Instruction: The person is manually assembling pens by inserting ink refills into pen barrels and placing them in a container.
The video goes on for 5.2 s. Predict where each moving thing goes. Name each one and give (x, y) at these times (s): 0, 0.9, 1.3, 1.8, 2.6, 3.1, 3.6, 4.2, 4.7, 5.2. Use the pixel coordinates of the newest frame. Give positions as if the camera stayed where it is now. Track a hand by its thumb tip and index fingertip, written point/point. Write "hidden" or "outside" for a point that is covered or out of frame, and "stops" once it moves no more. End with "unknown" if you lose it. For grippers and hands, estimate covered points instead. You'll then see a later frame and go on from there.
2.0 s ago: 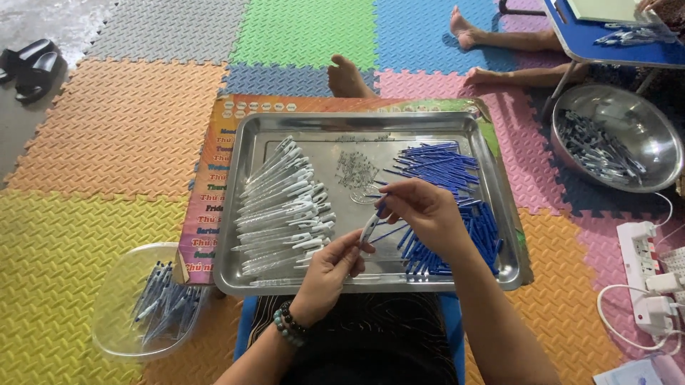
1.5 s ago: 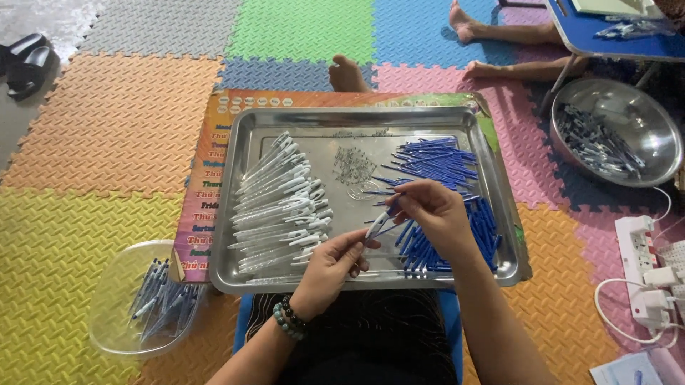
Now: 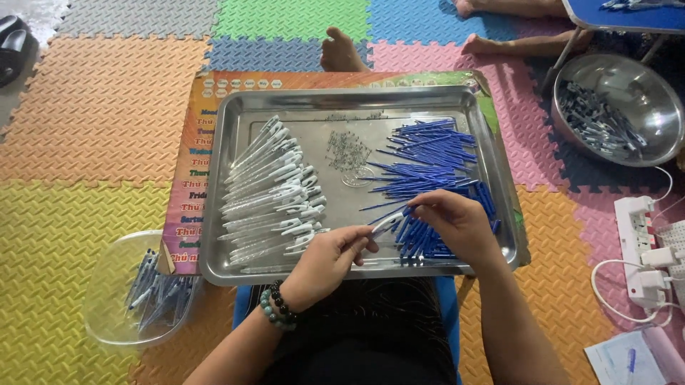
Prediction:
left hand: (364, 241)/(377, 231) (362, 241)/(374, 229) (364, 242)/(377, 230) (237, 228)/(241, 200) (200, 226)/(200, 208) (268, 233)/(274, 226) (336, 232)/(343, 217) (344, 234)/(353, 222) (341, 237)/(349, 217) (344, 240)/(355, 222)
right hand: (421, 208)/(410, 201) (407, 215)/(398, 214) (409, 212)/(405, 232) (396, 189)/(393, 184) (363, 162)/(358, 163) (362, 155)/(355, 147) (370, 189)/(373, 176) (384, 199)/(377, 193) (399, 192)/(392, 188) (404, 191)/(398, 187)

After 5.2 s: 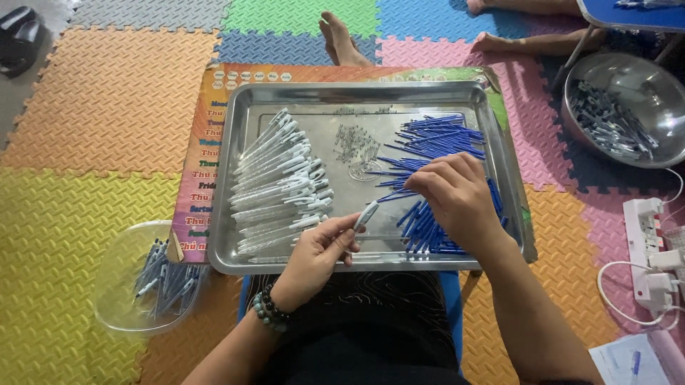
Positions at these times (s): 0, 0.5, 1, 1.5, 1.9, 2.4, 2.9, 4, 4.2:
white pen barrel: (361, 220) (368, 226) (345, 221) (357, 223) (361, 224) (364, 228) (362, 227) (360, 232) (360, 233)
left hand: (351, 232)/(362, 214) (358, 239)/(370, 218) (344, 230)/(350, 198) (349, 236)/(357, 210) (353, 238)/(365, 214) (355, 238)/(370, 217) (354, 238)/(368, 217) (353, 241)/(366, 225) (352, 244)/(365, 226)
right hand: (411, 184)/(406, 180) (400, 194)/(384, 198) (417, 191)/(411, 186) (405, 203)/(398, 196) (398, 205)/(388, 193) (400, 201)/(397, 184) (398, 201)/(390, 190) (387, 211)/(377, 208) (385, 214)/(377, 211)

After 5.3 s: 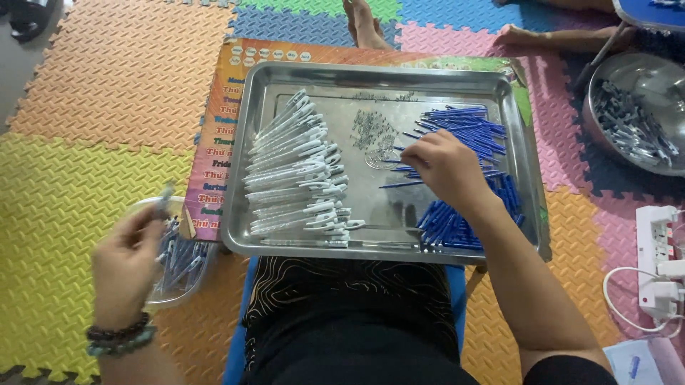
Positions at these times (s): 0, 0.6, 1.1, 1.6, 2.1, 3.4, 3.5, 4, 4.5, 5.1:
white pen barrel: hidden hidden hidden (364, 203) (368, 206) (364, 212) (366, 214) (371, 220) (381, 201) (396, 204)
left hand: (165, 224)/(168, 207) (276, 199)/(282, 191) (290, 207)/(303, 192) (351, 214)/(361, 198) (351, 216)/(363, 201) (349, 226)/(363, 206) (351, 227)/(365, 207) (358, 233)/(372, 212) (371, 220)/(383, 197) (388, 219)/(397, 195)
right hand: (403, 160)/(404, 159) (382, 160)/(385, 158) (386, 162)/(382, 154) (389, 182)/(393, 165) (403, 184)/(395, 177) (434, 177)/(429, 172) (436, 176)/(426, 171) (402, 199)/(381, 195) (455, 174)/(447, 151) (470, 233)/(471, 222)

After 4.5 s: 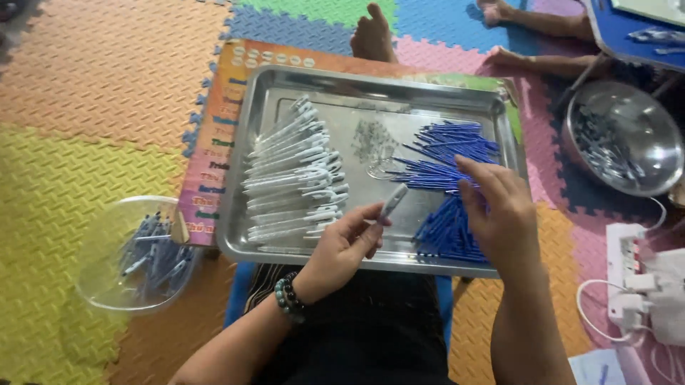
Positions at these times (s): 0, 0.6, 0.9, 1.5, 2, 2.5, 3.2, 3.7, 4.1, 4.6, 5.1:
white pen barrel: (386, 211) (398, 213) (405, 221) (407, 222) (407, 222) (408, 222) (407, 222) (409, 219) (157, 178) hidden hidden
blue pen plunger: hidden hidden (468, 211) (449, 197) (443, 203) (438, 206) (431, 211) (436, 205) hidden hidden hidden
left hand: (376, 228)/(388, 206) (390, 228)/(399, 205) (395, 234)/(406, 214) (396, 232)/(406, 216) (396, 233)/(406, 215) (397, 232)/(407, 216) (395, 235)/(405, 217) (393, 236)/(405, 215) (163, 202)/(157, 183) (245, 185)/(251, 175) (294, 178)/(303, 168)
right hand: (459, 187)/(453, 164) (465, 244)/(466, 234) (466, 225)/(470, 203) (451, 201)/(460, 175) (454, 198)/(458, 181) (442, 204)/(443, 191) (434, 209)/(428, 204) (442, 209)/(436, 198) (401, 171)/(401, 168) (385, 166)/(386, 162) (421, 173)/(422, 163)

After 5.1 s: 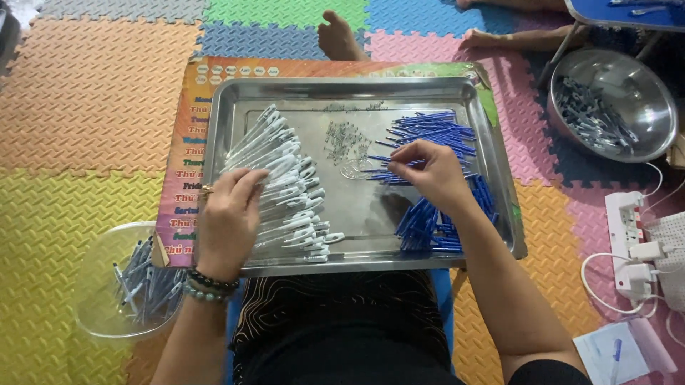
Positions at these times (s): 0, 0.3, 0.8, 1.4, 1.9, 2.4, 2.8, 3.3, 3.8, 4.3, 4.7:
white pen barrel: hidden (363, 195) (375, 207) (366, 204) (364, 205) (367, 208) (370, 208) (374, 211) (370, 207) (376, 202) (376, 202)
blue ink refill: hidden hidden hidden hidden hidden (409, 172) (415, 175) (397, 186) hidden hidden hidden
left hand: (263, 188)/(271, 176) (349, 215)/(358, 200) (360, 224)/(371, 209) (354, 221)/(366, 206) (353, 221)/(363, 205) (354, 223)/(364, 203) (356, 224)/(367, 205) (358, 227)/(371, 206) (355, 224)/(367, 202) (204, 211)/(199, 185) (167, 205)/(164, 206)
right hand: (391, 167)/(391, 156) (395, 160)/(397, 149) (395, 181)/(398, 171) (411, 174)/(408, 169) (414, 175)/(415, 170) (434, 164)/(429, 159) (447, 165)/(437, 162) (418, 169)/(401, 170) (431, 186)/(423, 176) (564, 200)/(568, 188) (518, 192)/(508, 190)

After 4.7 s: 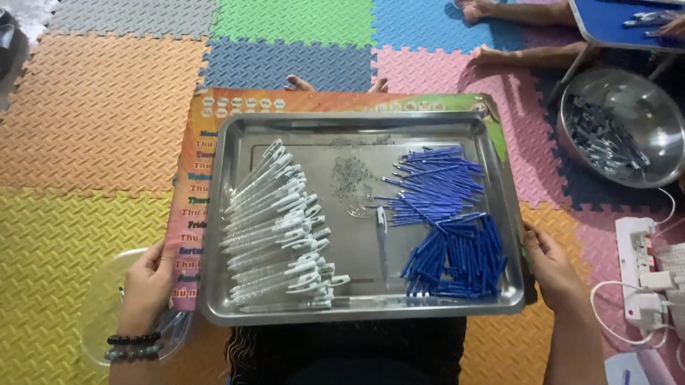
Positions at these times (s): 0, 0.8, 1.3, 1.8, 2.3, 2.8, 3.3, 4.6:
white pen barrel: (383, 244) (383, 244) (383, 244) (387, 234) (393, 253) (401, 255) (401, 253) (392, 246)
blue pen plunger: hidden hidden hidden hidden (422, 231) (437, 236) (435, 237) hidden
left hand: (173, 243)/(171, 239) (174, 236)/(167, 233) (379, 270)/(382, 259) (384, 262)/(374, 228) (380, 274)/(391, 253) (382, 279)/(395, 256) (380, 277)/(395, 256) (370, 280)/(379, 258)
right hand: (529, 229)/(518, 223) (522, 221)/(514, 223) (442, 224)/(444, 216) (431, 241)/(424, 233) (430, 235)/(425, 225) (442, 238)/(427, 233) (443, 235)/(443, 216) (444, 231)/(437, 212)

